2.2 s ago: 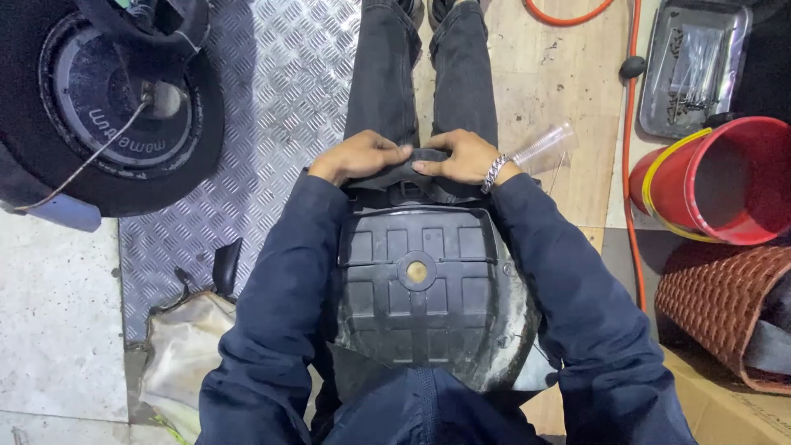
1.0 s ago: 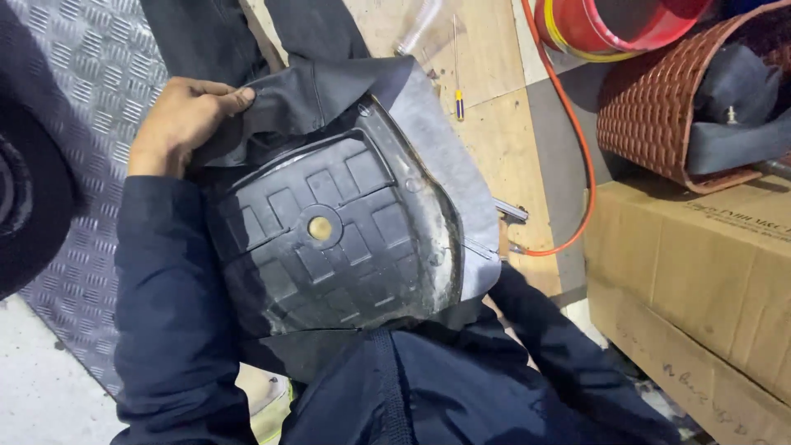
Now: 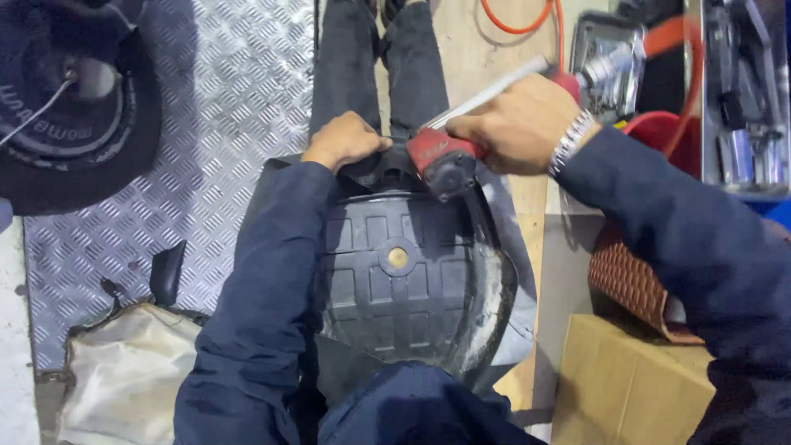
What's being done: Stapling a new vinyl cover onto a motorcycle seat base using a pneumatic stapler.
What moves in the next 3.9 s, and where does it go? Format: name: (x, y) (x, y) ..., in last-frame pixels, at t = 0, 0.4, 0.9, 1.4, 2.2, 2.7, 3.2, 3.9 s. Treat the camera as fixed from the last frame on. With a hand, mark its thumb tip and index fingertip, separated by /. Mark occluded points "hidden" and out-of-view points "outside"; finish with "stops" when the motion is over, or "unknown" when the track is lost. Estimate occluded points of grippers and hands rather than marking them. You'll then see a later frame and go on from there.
motorcycle seat with black vinyl cover: (398, 262) (399, 260) (394, 263) (399, 258) (397, 254) (404, 258) (411, 255) (414, 247)
red pneumatic stapler: (494, 126) (403, 95) (360, 97) (343, 88) (503, 90) (549, 264) (549, 255) (588, 205)
left hand: (386, 145)/(371, 148) (391, 146)/(371, 139) (384, 145)/(375, 145) (383, 145)/(379, 146) (375, 139)/(388, 134) (391, 149)/(401, 135) (400, 142)/(400, 132) (286, 207)/(255, 207)
right hand: (493, 147)/(469, 129) (442, 120)/(424, 113) (418, 115)/(430, 121) (417, 100)/(425, 102) (524, 107)/(533, 83) (530, 239)/(527, 242) (509, 237)/(511, 233) (523, 229)/(534, 194)

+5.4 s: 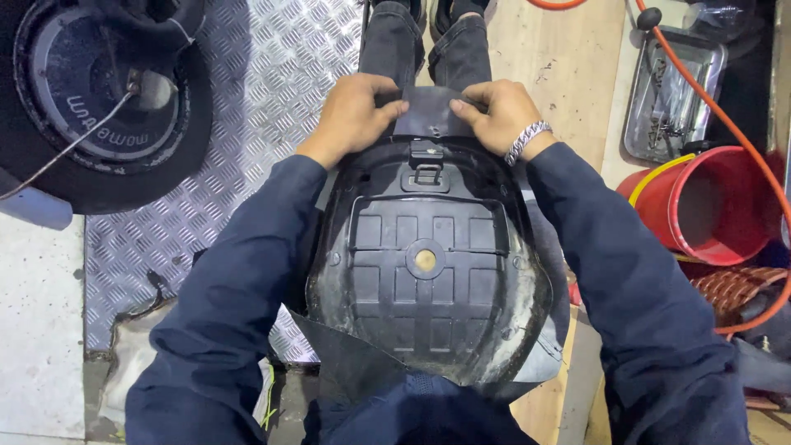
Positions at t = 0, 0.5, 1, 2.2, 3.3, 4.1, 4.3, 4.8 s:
motorcycle seat with black vinyl cover: (425, 247) (423, 262) (421, 263) (412, 267) (403, 245) (416, 246) (417, 249) (439, 107)
left hand: (400, 109)/(395, 97) (389, 172)/(399, 168) (379, 175)/(393, 159) (373, 193)/(392, 162) (291, 265)/(284, 265) (264, 304)/(302, 271) (279, 316)/(308, 282) (241, 56)/(273, 52)
right hand: (460, 106)/(463, 107) (448, 175)/(437, 168) (483, 174)/(460, 153) (442, 179)/(409, 153) (513, 260)/(539, 272) (566, 275)/(554, 263) (562, 296)/(556, 256) (630, 101)/(605, 61)

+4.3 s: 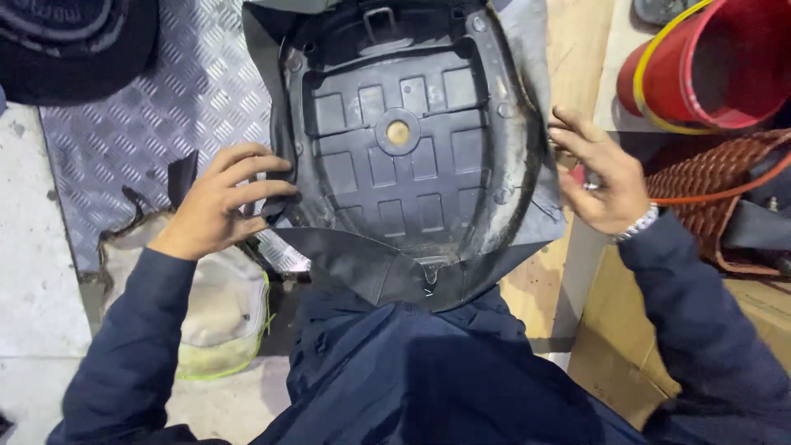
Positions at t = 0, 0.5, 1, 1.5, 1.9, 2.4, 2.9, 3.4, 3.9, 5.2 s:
motorcycle seat with black vinyl cover: (403, 142) outside outside (409, 9) (394, 18) (391, 32) (397, 64) (390, 73) outside outside
left hand: (267, 231)/(290, 191) outside outside outside outside/(266, 5) outside/(267, 18) (276, 24)/(291, 41) (315, 89)/(295, 102) (235, 14)/(263, 12) (243, 16)/(270, 18)
right hand: (562, 179)/(554, 133) outside outside outside outside outside/(513, 16) (484, 20)/(521, 22) (466, 93)/(491, 88) outside outside/(515, 4)

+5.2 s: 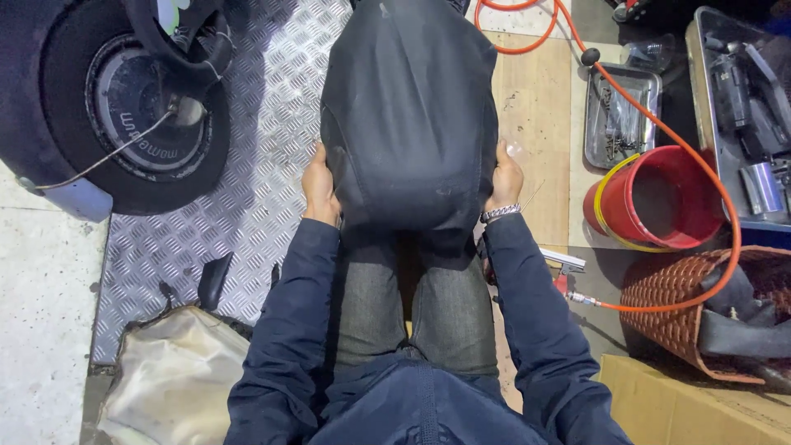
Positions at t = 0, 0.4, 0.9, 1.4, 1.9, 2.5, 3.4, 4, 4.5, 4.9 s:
motorcycle seat with black vinyl cover: (409, 117) (408, 125) (410, 142) (408, 144) (410, 146) (431, 82) (397, 179) (407, 175) (414, 181) (415, 178)
left hand: (313, 147)/(329, 150) (315, 144)/(329, 149) (337, 138)/(345, 152) (344, 137)/(349, 150) (350, 138)/(353, 150) (345, 163)/(358, 155) (413, 267)/(402, 247) (415, 227)/(412, 249) (410, 211)/(412, 228) (402, 211)/(412, 228)
right hand: (509, 142)/(494, 151) (503, 146)/(494, 153) (498, 149)/(491, 152) (492, 145)/(487, 149) (473, 145)/(472, 152) (496, 121)/(519, 76) (447, 244)/(444, 238) (463, 250)/(461, 250) (452, 246)/(467, 240) (442, 220)/(454, 250)

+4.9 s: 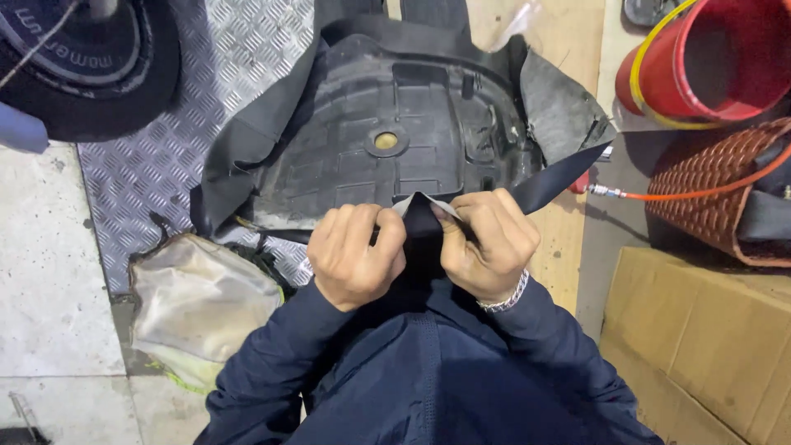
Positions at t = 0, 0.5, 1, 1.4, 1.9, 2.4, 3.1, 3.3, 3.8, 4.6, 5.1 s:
motorcycle seat with black vinyl cover: (393, 138) (399, 125) (405, 122) (379, 100) (379, 100) (359, 109) (355, 112) (356, 112) (364, 101) (369, 89) (359, 102)
red pneumatic stapler: (583, 177) (583, 177) (583, 177) (583, 177) (580, 183) (537, 220) (446, 206) (439, 210) (551, 222) (531, 227) (531, 227)
left hand: (376, 203)/(395, 215) (409, 229)/(414, 227) (414, 232)/(421, 226) (422, 194)/(422, 189) (418, 193)/(420, 186) (420, 189)/(413, 176) (411, 190)/(411, 188) (407, 187)/(410, 188) (410, 185)/(414, 182) (435, 180)/(416, 162) (297, 161)/(272, 141)
right hand: (435, 191)/(454, 227) (421, 210)/(434, 225) (424, 208)/(444, 221) (522, 199)/(538, 190) (531, 190)/(544, 174) (534, 252)/(529, 237) (438, 211)/(467, 249) (438, 207)/(460, 250) (541, 232)/(557, 235) (463, 178)/(467, 152) (473, 137)/(476, 104)

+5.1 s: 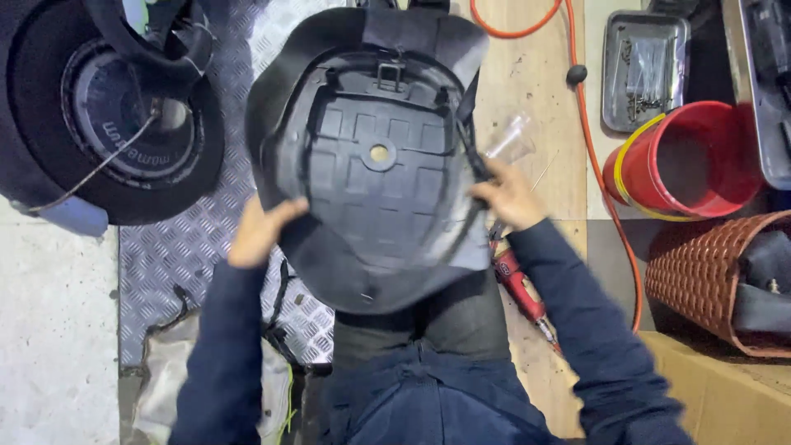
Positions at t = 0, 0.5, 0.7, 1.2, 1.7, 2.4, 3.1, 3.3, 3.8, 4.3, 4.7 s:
motorcycle seat with black vinyl cover: (374, 158) (409, 185) (404, 172) (427, 167) (422, 175) (423, 168) (436, 173) (440, 172) (401, 167) stops
red pneumatic stapler: (517, 282) (517, 282) (517, 282) (517, 282) (517, 282) (517, 282) (517, 282) (517, 282) (520, 262) (545, 273) (482, 283)
left hand: (317, 205)/(296, 188) (427, 327)/(423, 291) (404, 310)/(404, 299) (394, 252)/(393, 268) (385, 222)/(381, 238) (374, 216)/(389, 213) (422, 252)/(425, 258) (419, 255)/(427, 256) (430, 248)/(429, 242) (423, 252)/(422, 247) (426, 252)/(429, 244)
right hand: (473, 192)/(476, 164) (434, 86)/(417, 76) (403, 165)/(389, 116) (443, 269)/(450, 274) (438, 231)/(434, 225) (437, 217)/(439, 227) (432, 240)/(442, 247) (433, 243)/(441, 249) (505, 279)/(531, 255) (528, 278)/(549, 270) (469, 303)/(479, 284)

